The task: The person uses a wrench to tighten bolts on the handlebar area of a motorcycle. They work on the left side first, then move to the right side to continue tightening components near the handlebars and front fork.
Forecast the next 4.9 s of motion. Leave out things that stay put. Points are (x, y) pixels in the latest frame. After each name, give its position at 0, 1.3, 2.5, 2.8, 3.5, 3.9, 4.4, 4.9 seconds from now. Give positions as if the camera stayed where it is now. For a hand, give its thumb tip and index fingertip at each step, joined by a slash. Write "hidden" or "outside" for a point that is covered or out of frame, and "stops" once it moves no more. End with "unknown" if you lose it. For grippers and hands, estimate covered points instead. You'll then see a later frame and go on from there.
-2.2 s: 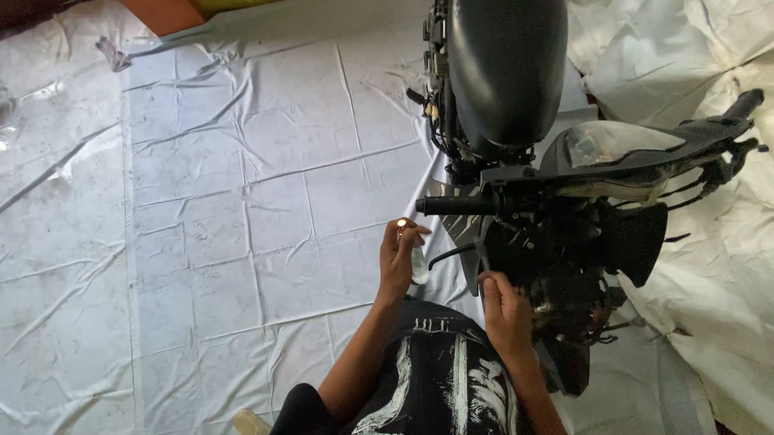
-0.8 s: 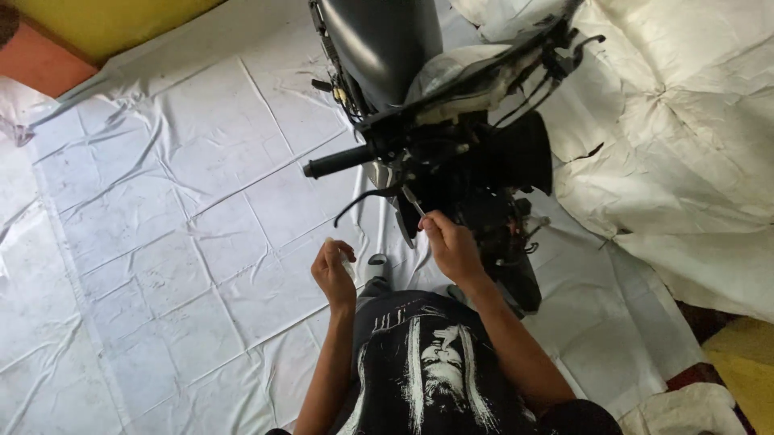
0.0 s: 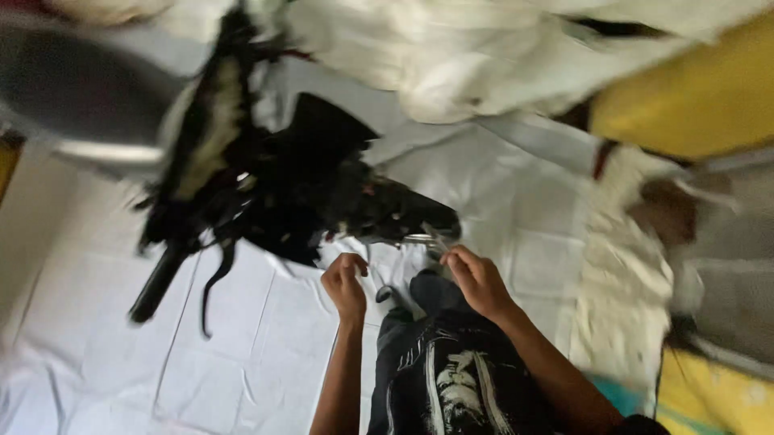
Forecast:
toothbrush: (439, 244) (635, 197) (374, 43) (342, 63) (312, 55) (298, 61) (315, 92) (323, 105)
left hand: (346, 253)/(367, 270) (520, 203)/(533, 229) (411, 111)/(425, 100) (404, 115)/(421, 101) (388, 125)/(397, 119) (390, 100)/(392, 91) (385, 90)/(385, 83) (390, 101)/(393, 87)
right hand: (453, 255)/(441, 263) (647, 214)/(627, 220) (368, 30)/(370, 32) (345, 51)/(344, 54) (300, 36)/(307, 42) (280, 49)/(291, 56) (304, 75)/(312, 80) (307, 86)/(316, 94)

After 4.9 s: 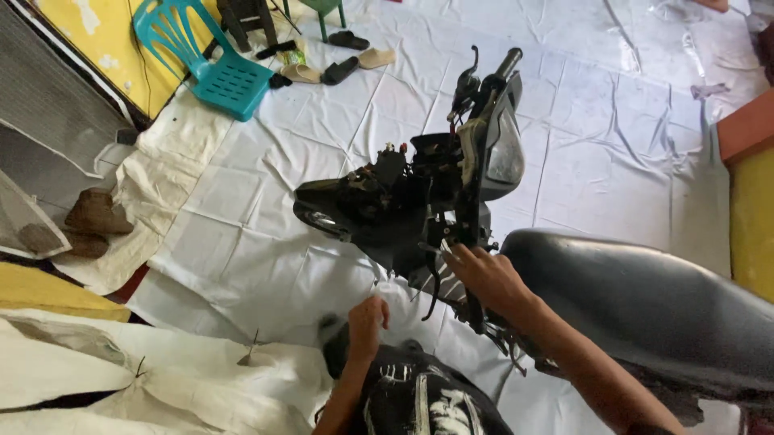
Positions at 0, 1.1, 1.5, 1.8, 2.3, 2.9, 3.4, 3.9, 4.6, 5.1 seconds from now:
small clear spray bottle with gold cap: hidden hidden (386, 316) (390, 319) (392, 318) (387, 317) (381, 309) (375, 303) (372, 287) (341, 272)
toothbrush: (438, 251) (453, 252) (457, 249) (465, 247) (461, 253) (461, 255) (455, 239) (448, 235) (451, 249) (449, 258)
left hand: (381, 300)/(385, 324) (365, 293)/(369, 313) (382, 284)/(393, 297) (386, 288)/(395, 303) (389, 290)/(400, 303) (389, 288)/(397, 301) (384, 281)/(390, 295) (374, 272)/(384, 285) (371, 257)/(381, 275) (339, 246)/(350, 263)
right hand: (462, 266)/(449, 259) (468, 268)/(457, 265) (476, 257)/(461, 247) (486, 257)/(469, 247) (478, 260)/(465, 250) (478, 255)/(479, 261) (472, 243)/(476, 248) (464, 233)/(465, 240) (469, 242)/(466, 254) (470, 249)/(472, 265)

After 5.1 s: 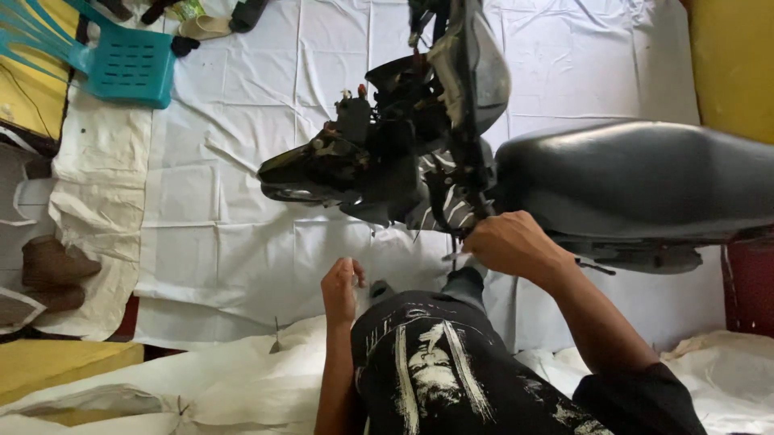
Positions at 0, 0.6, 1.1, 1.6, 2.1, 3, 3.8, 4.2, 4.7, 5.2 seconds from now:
small clear spray bottle with gold cap: (354, 285) (250, 266) (154, 180) (196, 133) (208, 71) hidden outside outside outside outside
toothbrush: (461, 254) (299, 219) (220, 141) (240, 100) (298, 89) outside outside outside outside outside
left hand: (347, 259)/(362, 274) (237, 238)/(259, 255) (156, 148)/(167, 177) (199, 102)/(203, 136) (219, 44)/(223, 81) outside outside outside outside outside
right hand: (480, 241)/(486, 257) (315, 230)/(306, 220) (228, 157)/(227, 152) (241, 113)/(244, 109) (292, 101)/(293, 104) (474, 6)/(473, 9) outside outside outside outside

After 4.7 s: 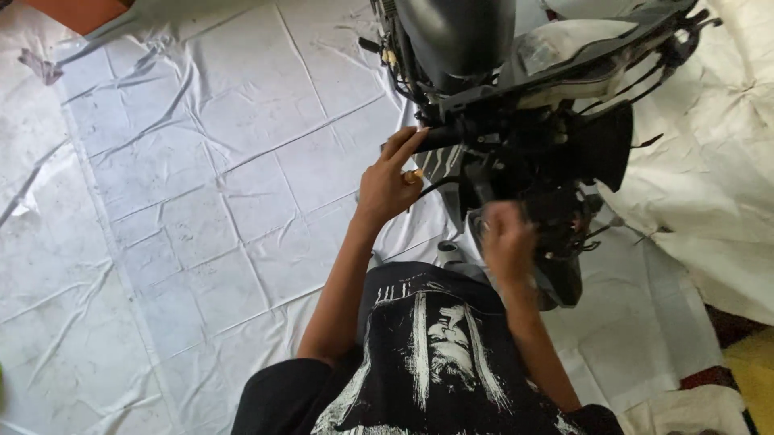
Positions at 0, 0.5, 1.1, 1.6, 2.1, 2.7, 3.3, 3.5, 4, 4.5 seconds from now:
small clear spray bottle with gold cap: (409, 181) (403, 178) (398, 157) (389, 142) (395, 142) (405, 136) (406, 137) (401, 140) (419, 161) (412, 163)
toothbrush: (486, 196) (501, 178) (479, 210) (476, 193) (477, 194) (475, 206) (461, 219) (468, 204) (465, 205) (478, 199)
left hand: (410, 178)/(427, 129) (406, 172)/(426, 135) (410, 162)/(426, 142) (403, 146)/(422, 147) (407, 150)/(425, 159) (422, 152)/(437, 151) (429, 151)/(442, 150) (427, 160)/(441, 157) (435, 171)/(449, 170) (426, 169)/(429, 171)
right hand: (488, 211)/(489, 215) (512, 198)/(508, 198) (499, 218)/(492, 218) (492, 208)/(485, 207) (483, 213)/(475, 209) (484, 224)/(477, 218) (466, 228)/(459, 222) (480, 220)/(472, 214) stops

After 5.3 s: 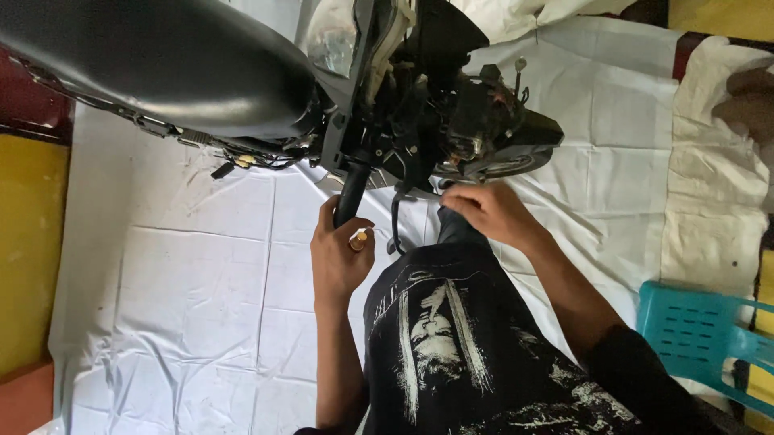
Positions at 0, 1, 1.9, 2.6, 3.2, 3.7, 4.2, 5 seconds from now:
small clear spray bottle with gold cap: (357, 242) (343, 258) (330, 270) stops
toothbrush: (427, 195) (419, 189) (428, 204) (435, 184) (426, 204) (422, 201) (422, 197) (421, 218)
right hand: (447, 203)/(442, 202) (445, 190)/(441, 190) (446, 204)/(444, 204) (451, 193)/(450, 195) (444, 215)/(436, 212) (443, 203)/(432, 208) (441, 211)/(433, 213) (434, 221)/(428, 222)

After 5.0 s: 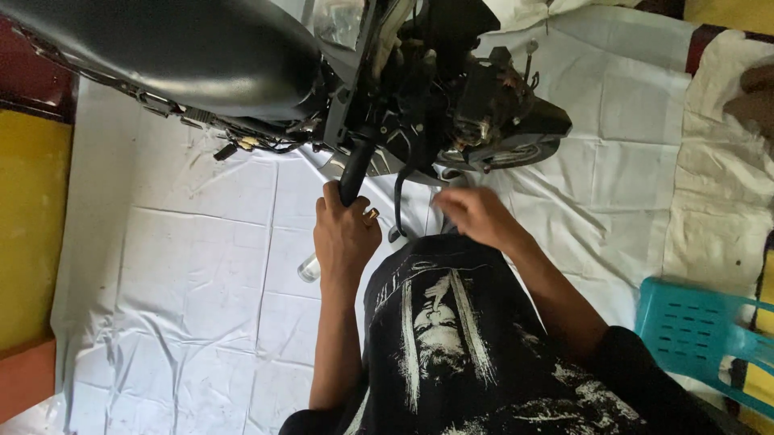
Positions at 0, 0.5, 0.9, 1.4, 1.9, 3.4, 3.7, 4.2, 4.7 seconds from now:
small clear spray bottle with gold cap: (333, 251) (331, 251) (332, 252) (331, 254) (331, 253) (343, 238) (339, 245) (352, 232) (352, 234)
toothbrush: (426, 204) (417, 203) (439, 169) (441, 153) (424, 179) (417, 150) (437, 138) (438, 122) (439, 120)
right hand: (439, 207)/(433, 208) (442, 206)/(433, 213) (454, 172)/(449, 171) (459, 161)/(458, 158) (437, 182)/(432, 183) (430, 156)/(436, 165) (454, 144)/(457, 151) (461, 117)/(464, 121) (455, 118)/(459, 120)

